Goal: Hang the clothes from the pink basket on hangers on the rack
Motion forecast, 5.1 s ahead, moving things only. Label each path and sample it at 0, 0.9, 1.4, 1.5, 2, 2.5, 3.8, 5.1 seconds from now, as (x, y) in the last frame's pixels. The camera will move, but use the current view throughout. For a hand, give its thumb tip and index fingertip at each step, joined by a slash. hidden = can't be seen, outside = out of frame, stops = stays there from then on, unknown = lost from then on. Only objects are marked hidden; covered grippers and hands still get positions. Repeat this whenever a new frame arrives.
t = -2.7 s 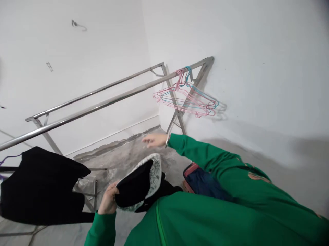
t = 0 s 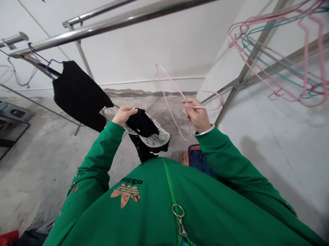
black top with white lace collar: (145, 133) (145, 124) (149, 120) (148, 120) (136, 127) (144, 126) (141, 126) (152, 130)
pink wire hanger: (180, 104) (158, 115) (164, 93) (165, 92) (144, 95) (137, 102) (134, 96) (139, 111)
left hand: (140, 110)/(138, 113) (146, 106)/(146, 108) (144, 94)/(141, 96) (143, 94)/(140, 96) (124, 100)/(125, 101) (119, 111)/(122, 107) (120, 105)/(121, 106) (132, 113)/(132, 111)
right hand: (183, 106)/(181, 106) (159, 109)/(157, 113) (169, 100)/(166, 99) (160, 115)/(155, 115) (158, 125)/(154, 122) (175, 113)/(172, 112) (175, 107)/(175, 110) (185, 109)/(182, 107)

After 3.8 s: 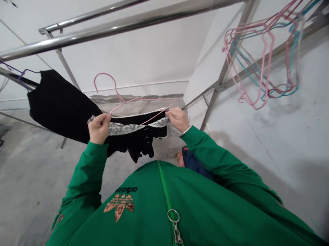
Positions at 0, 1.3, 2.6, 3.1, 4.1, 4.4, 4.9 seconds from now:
black top with white lace collar: (134, 135) (144, 139) (147, 132) (136, 130) (142, 140) (137, 137) (86, 121)
pink wire hanger: (123, 106) (130, 120) (132, 106) (123, 95) (127, 117) (101, 102) (45, 78)
left hand: (109, 116)/(111, 117) (123, 122)/(123, 121) (113, 118)/(111, 109) (99, 105)/(98, 105) (100, 125)/(100, 120) (104, 145)/(106, 142) (110, 166)/(114, 166)
right hand: (166, 114)/(165, 116) (176, 115)/(173, 113) (167, 103)/(162, 101) (170, 97)/(168, 95) (154, 126)/(154, 127) (123, 115)/(124, 114) (62, 100)/(66, 101)

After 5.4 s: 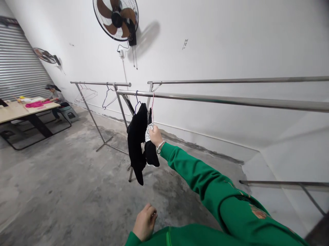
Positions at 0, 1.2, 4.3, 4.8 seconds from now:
black top with white lace collar: (151, 145) (220, 177) stops
pink wire hanger: (153, 115) hidden (165, 112) (165, 112)
blue ruffled blouse: outside outside (282, 232) (289, 213)
left hand: (154, 212)/(156, 218) outside (239, 181)/(238, 159) (245, 205)/(231, 177)
right hand: (150, 128)/(151, 129) outside (262, 180)/(251, 166) unknown

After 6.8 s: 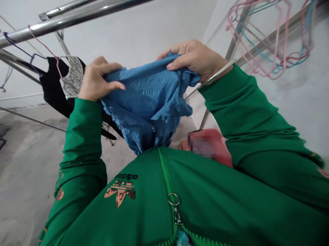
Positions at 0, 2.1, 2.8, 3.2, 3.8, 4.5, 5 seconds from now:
blue ruffled blouse: (149, 103) hidden (162, 123) (149, 119) (147, 119) (154, 121) (138, 124)
pink wire hanger: hidden outside outside (218, 97) (169, 115) (157, 81) (154, 73)
right hand: (167, 70)/(157, 62) (251, 41)/(260, 34) (275, 23)/(266, 26) (218, 89)/(217, 82) (171, 110)/(167, 114) (170, 81)/(171, 80) (150, 122)/(152, 117)

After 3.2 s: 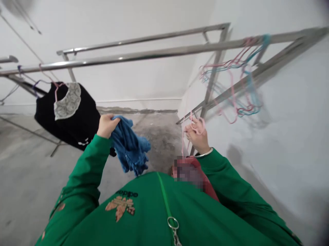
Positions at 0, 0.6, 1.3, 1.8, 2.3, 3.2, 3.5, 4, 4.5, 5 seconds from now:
blue ruffled blouse: (129, 146) (128, 145) (132, 149) (119, 149) (109, 153) (113, 143) (120, 146) (129, 144) (136, 136) (139, 134)
pink wire hanger: (189, 133) (145, 145) (137, 115) (131, 112) (109, 121) (100, 117) (111, 119) (118, 111) (126, 106) (133, 106)
left hand: (119, 119)/(117, 123) (124, 124)/(123, 124) (119, 119)/(118, 121) (108, 121)/(108, 122) (85, 132)/(86, 133) (80, 126)/(81, 129) (87, 127)/(88, 126) (85, 122)/(88, 121) (98, 121)/(96, 109) (109, 116)/(111, 117)
right hand: (188, 127)/(189, 121) (146, 141)/(144, 144) (144, 119)/(147, 117) (135, 145)/(139, 141) (137, 136)/(135, 138) (150, 130)/(145, 124) (150, 120)/(148, 120) (150, 112)/(152, 113) (162, 107)/(160, 105) (160, 105)/(159, 103)

